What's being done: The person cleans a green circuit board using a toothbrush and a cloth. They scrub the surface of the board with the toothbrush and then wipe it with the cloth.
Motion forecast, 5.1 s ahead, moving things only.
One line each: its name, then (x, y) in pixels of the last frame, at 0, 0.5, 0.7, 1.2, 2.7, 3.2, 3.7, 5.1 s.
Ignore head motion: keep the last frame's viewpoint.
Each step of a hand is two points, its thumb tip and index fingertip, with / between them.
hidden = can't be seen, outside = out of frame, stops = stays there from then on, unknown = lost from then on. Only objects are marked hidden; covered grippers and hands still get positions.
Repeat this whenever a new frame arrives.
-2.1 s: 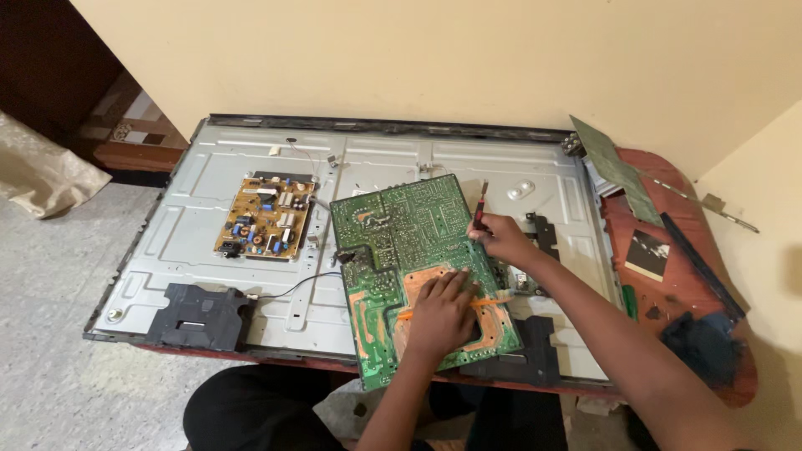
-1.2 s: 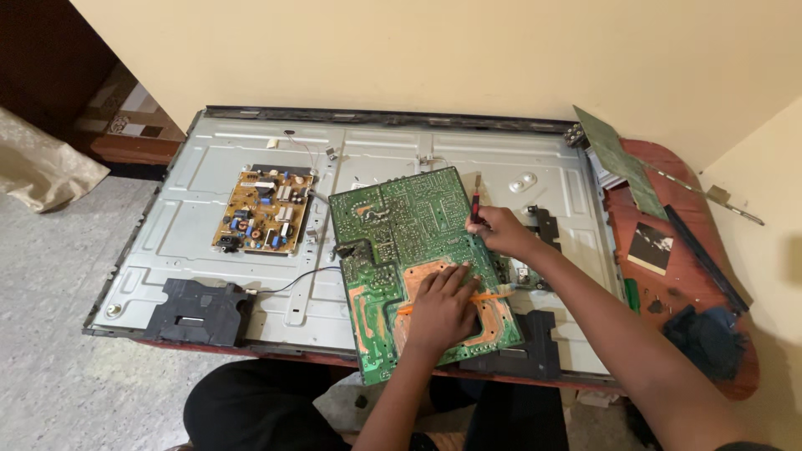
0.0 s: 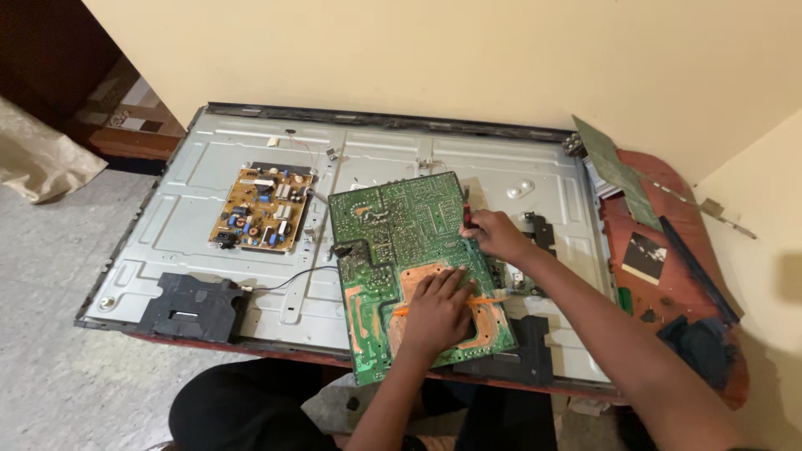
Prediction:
thin red and black handled tool: (467, 214) (468, 236) (474, 242) (479, 219) (462, 221) (475, 231) (464, 220) (526, 233)
right hand: (465, 233)/(463, 229) (473, 247)/(468, 245) (473, 250)/(471, 249) (465, 235)/(464, 228) (469, 240)/(465, 235) (475, 240)/(466, 233) (465, 238)/(466, 233) (508, 235)/(506, 227)

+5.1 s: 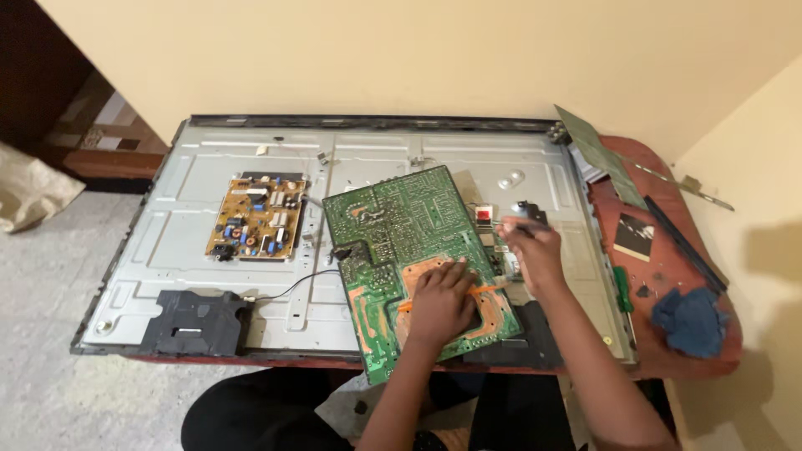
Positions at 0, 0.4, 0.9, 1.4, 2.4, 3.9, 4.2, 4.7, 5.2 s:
orange toothbrush: (470, 292) (476, 296) (475, 299) (473, 298) (475, 295) (412, 310) stops
thin red and black handled tool: (526, 228) (544, 299) (547, 322) (546, 303) (501, 260) hidden hidden hidden hidden
right hand: (509, 230)/(507, 223) (518, 293)/(516, 286) (524, 315)/(524, 305) (533, 291)/(531, 288) (500, 254)/(490, 246) (492, 265)/(477, 242) (483, 267)/(476, 243) stops

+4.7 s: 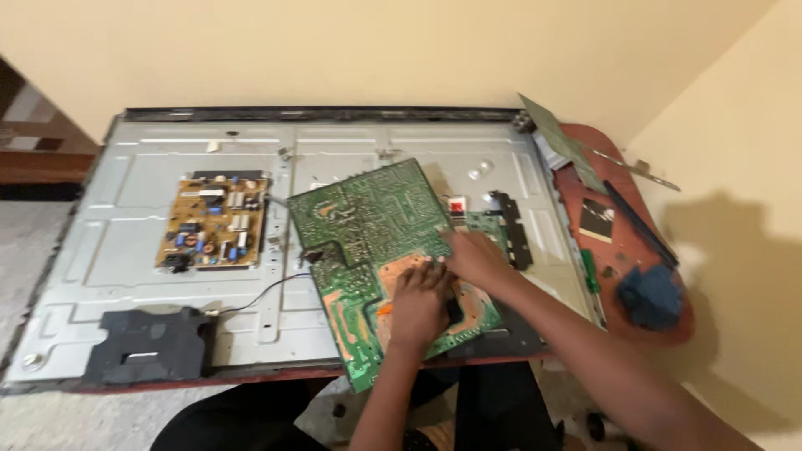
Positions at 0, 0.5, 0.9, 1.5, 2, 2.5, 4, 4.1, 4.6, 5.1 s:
right hand: (445, 259)/(441, 231) (451, 259)/(443, 233) (445, 255)/(442, 230) (459, 250)/(453, 249) (459, 252)/(446, 237) (463, 257)/(454, 247) (447, 260)/(446, 234) (447, 256)/(444, 230) (444, 257)/(441, 231) (447, 260)/(437, 235)

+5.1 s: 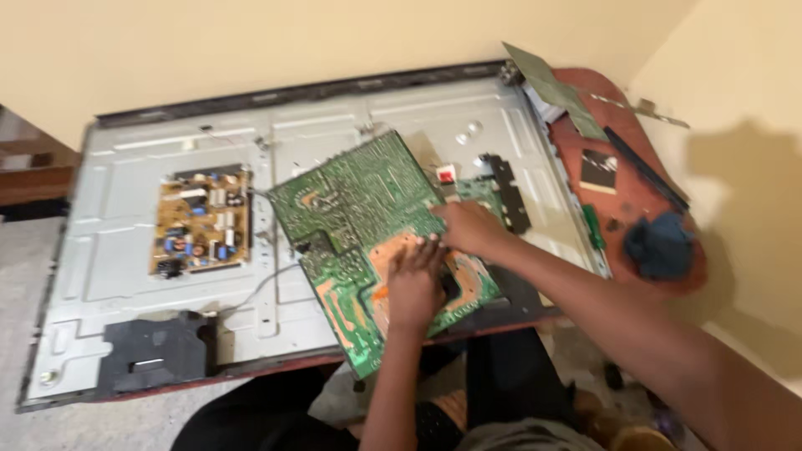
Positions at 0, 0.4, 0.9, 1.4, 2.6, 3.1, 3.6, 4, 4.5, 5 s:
orange toothbrush: (381, 293) (378, 292) (386, 292) (385, 290) (380, 214) (456, 206) (441, 213) (398, 226) (460, 206) (440, 209)
thin red and black handled tool: hidden hidden (485, 217) (475, 249) (489, 249) stops
left hand: (430, 274)/(442, 244) (432, 271)/(444, 245) (443, 266)/(447, 245) (441, 264)/(444, 245) (389, 246)/(364, 223) (468, 243)/(436, 216) (454, 245)/(424, 219) (420, 264)/(390, 236) (471, 244)/(439, 210) (461, 246)/(427, 218)
right hand: (447, 234)/(435, 208) (450, 232)/(432, 208) (488, 239)/(479, 210) (490, 264)/(474, 250) (504, 284)/(496, 248) (495, 289)/(494, 260) (502, 283)/(498, 248) stops

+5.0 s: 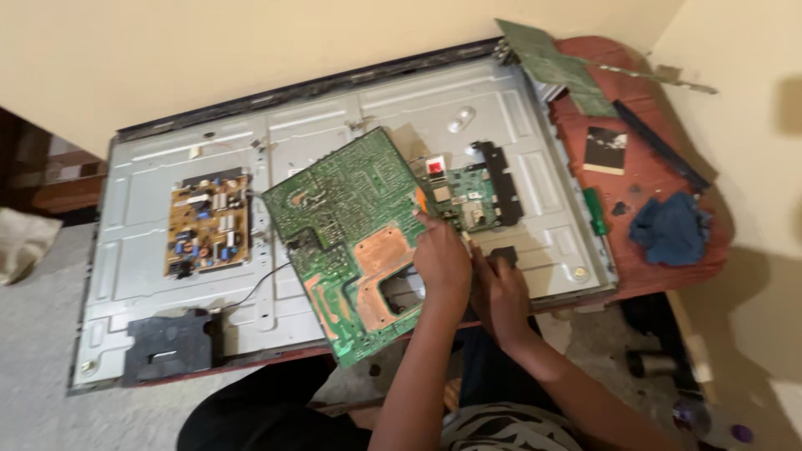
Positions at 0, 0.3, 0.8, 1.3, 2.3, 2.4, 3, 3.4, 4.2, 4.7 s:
orange toothbrush: (422, 204) (411, 199) (417, 195) (405, 207) (426, 264) (438, 282) (422, 266) (415, 257) (392, 256) (394, 258)
thin red and black handled tool: (469, 241) (469, 244) (467, 241) (467, 240) (453, 220) (439, 207) hidden hidden (431, 213) (435, 222)
left hand: (444, 241)/(409, 214) (425, 238)/(396, 208) (431, 221)/(406, 203) (425, 235)/(392, 213) (420, 286)/(413, 263) (419, 293)/(419, 267) (416, 284)/(421, 251) (415, 280)/(414, 242) (397, 263)/(398, 233) (397, 261)/(399, 236)
right hand: (478, 276)/(474, 244) (481, 276)/(475, 243) (481, 277)/(474, 241) (479, 274)/(471, 242) (475, 257)/(459, 222) (466, 244)/(448, 211) (450, 235)/(433, 221) (449, 244)/(441, 222) (432, 249)/(432, 215) (432, 255)/(433, 220)

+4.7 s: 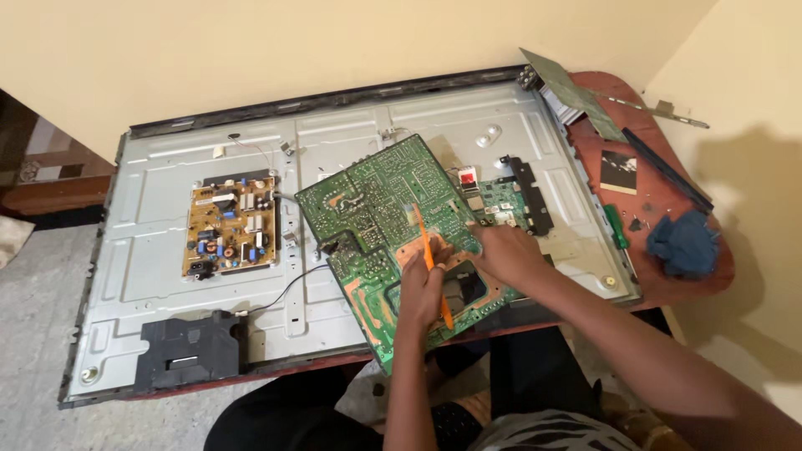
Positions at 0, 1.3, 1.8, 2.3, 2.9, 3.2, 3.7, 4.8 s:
thin red and black handled tool: (471, 225) hidden hidden hidden (516, 243) (533, 277) hidden hidden
right hand: (469, 258)/(469, 224) (479, 236)/(465, 221) (480, 240)/(468, 224) (484, 240)/(467, 222) (527, 250)/(515, 228) (526, 281)/(521, 252) (503, 261)/(494, 252) (490, 257)/(487, 254)

